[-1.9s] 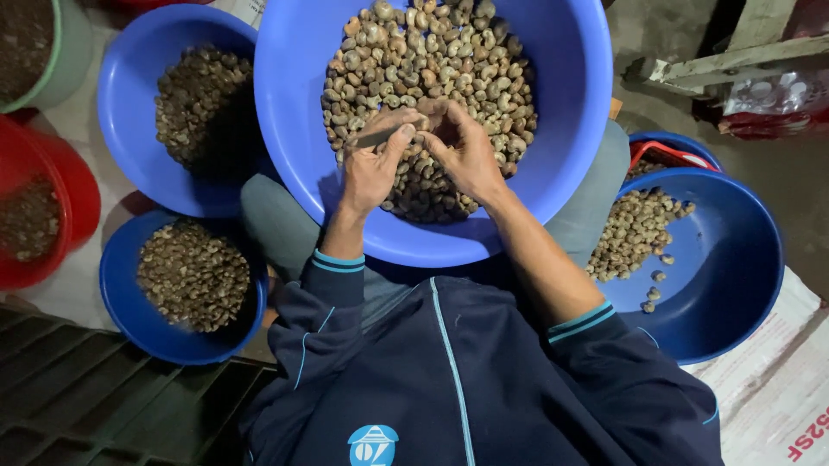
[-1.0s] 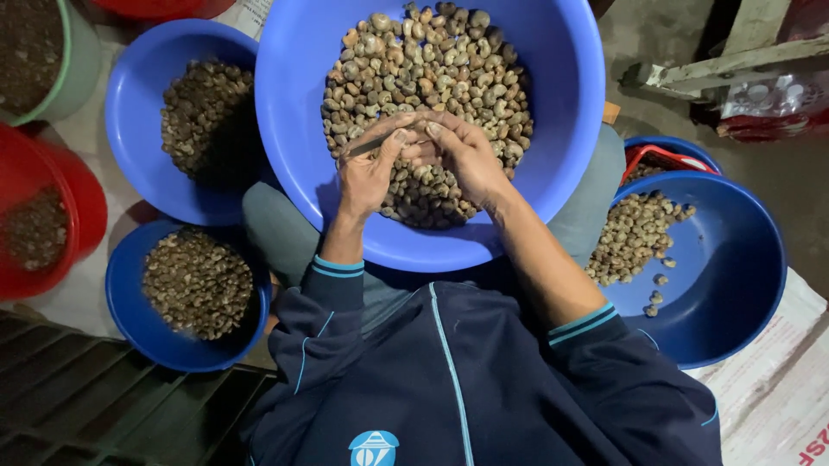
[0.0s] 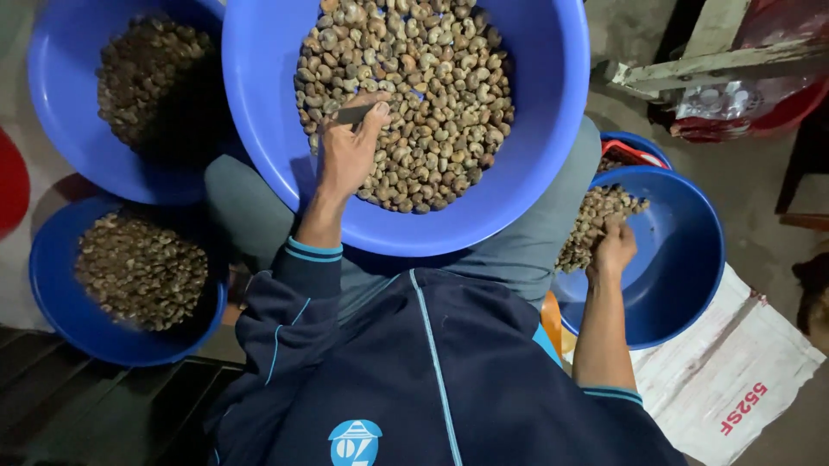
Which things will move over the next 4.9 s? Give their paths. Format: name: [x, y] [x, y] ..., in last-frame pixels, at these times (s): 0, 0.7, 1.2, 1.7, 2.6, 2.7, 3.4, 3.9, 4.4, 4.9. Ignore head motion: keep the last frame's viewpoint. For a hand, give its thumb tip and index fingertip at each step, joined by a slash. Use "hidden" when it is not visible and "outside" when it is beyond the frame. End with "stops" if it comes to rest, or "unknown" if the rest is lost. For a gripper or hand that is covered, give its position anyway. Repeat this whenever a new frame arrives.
left hand: [381, 106]/[388, 99] [381, 118]/[388, 102] [386, 109]/[392, 102] [389, 106]/[403, 95] [387, 106]/[401, 96] [390, 108]/[403, 98] [396, 111]/[410, 100] [394, 111]/[407, 102] [396, 115]/[411, 109] [392, 110]/[403, 102]
right hand: [613, 216]/[618, 215] [449, 104]/[436, 85] [433, 121]/[437, 112] [414, 109]/[410, 98] [417, 113]/[410, 95] [419, 111]/[411, 92] [413, 116]/[408, 91] stops

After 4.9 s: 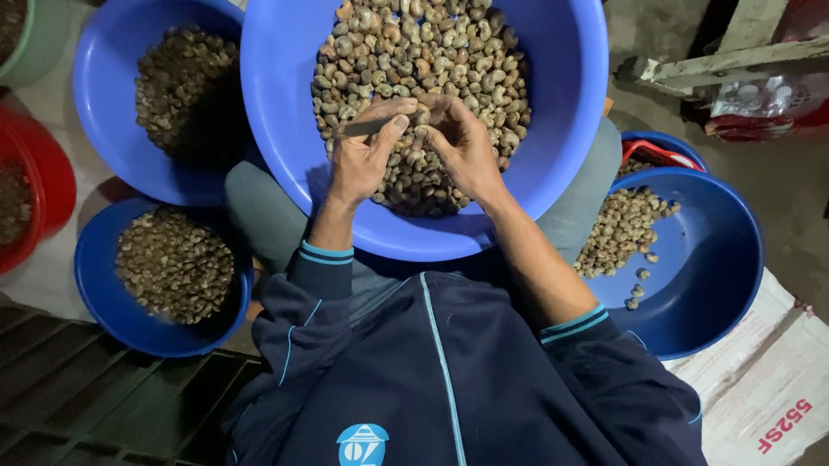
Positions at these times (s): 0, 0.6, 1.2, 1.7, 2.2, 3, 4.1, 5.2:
left hand: [400, 117]/[411, 108] [393, 115]/[408, 108] [404, 119]/[414, 111] [398, 116]/[409, 107] [393, 115]/[406, 104] [399, 119]/[412, 110] [398, 118]/[410, 108] [390, 120]/[393, 105]
right hand: [421, 125]/[420, 101] [418, 126]/[421, 99] [425, 121]/[419, 99] [426, 123]/[421, 97] [423, 125]/[419, 94] [422, 121]/[420, 91] [428, 121]/[428, 91] [654, 165]/[651, 158]

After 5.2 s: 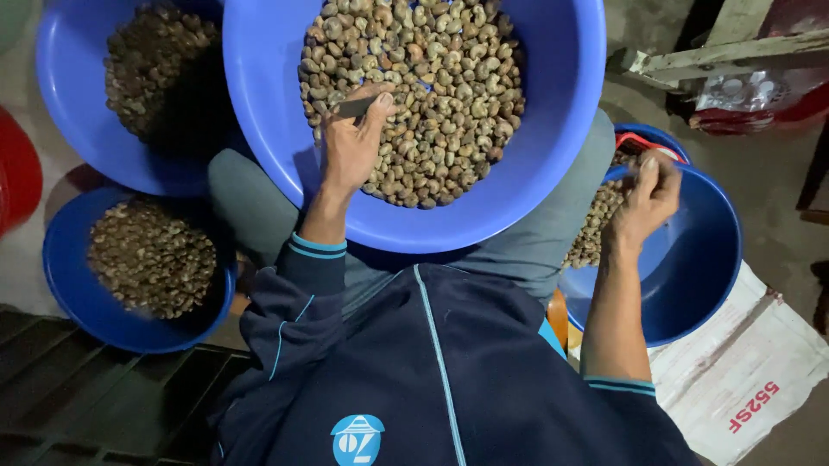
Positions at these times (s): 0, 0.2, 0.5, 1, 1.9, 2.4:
left hand: [388, 104]/[391, 89] [388, 107]/[392, 89] [389, 110]/[400, 113] [385, 108]/[390, 92] [390, 107]/[398, 89] [398, 109]/[405, 89]
right hand: [650, 160]/[647, 154] [627, 212]/[624, 210] [640, 198]/[653, 192] [467, 90]/[459, 65] [431, 103]/[430, 92] [426, 102]/[419, 86]

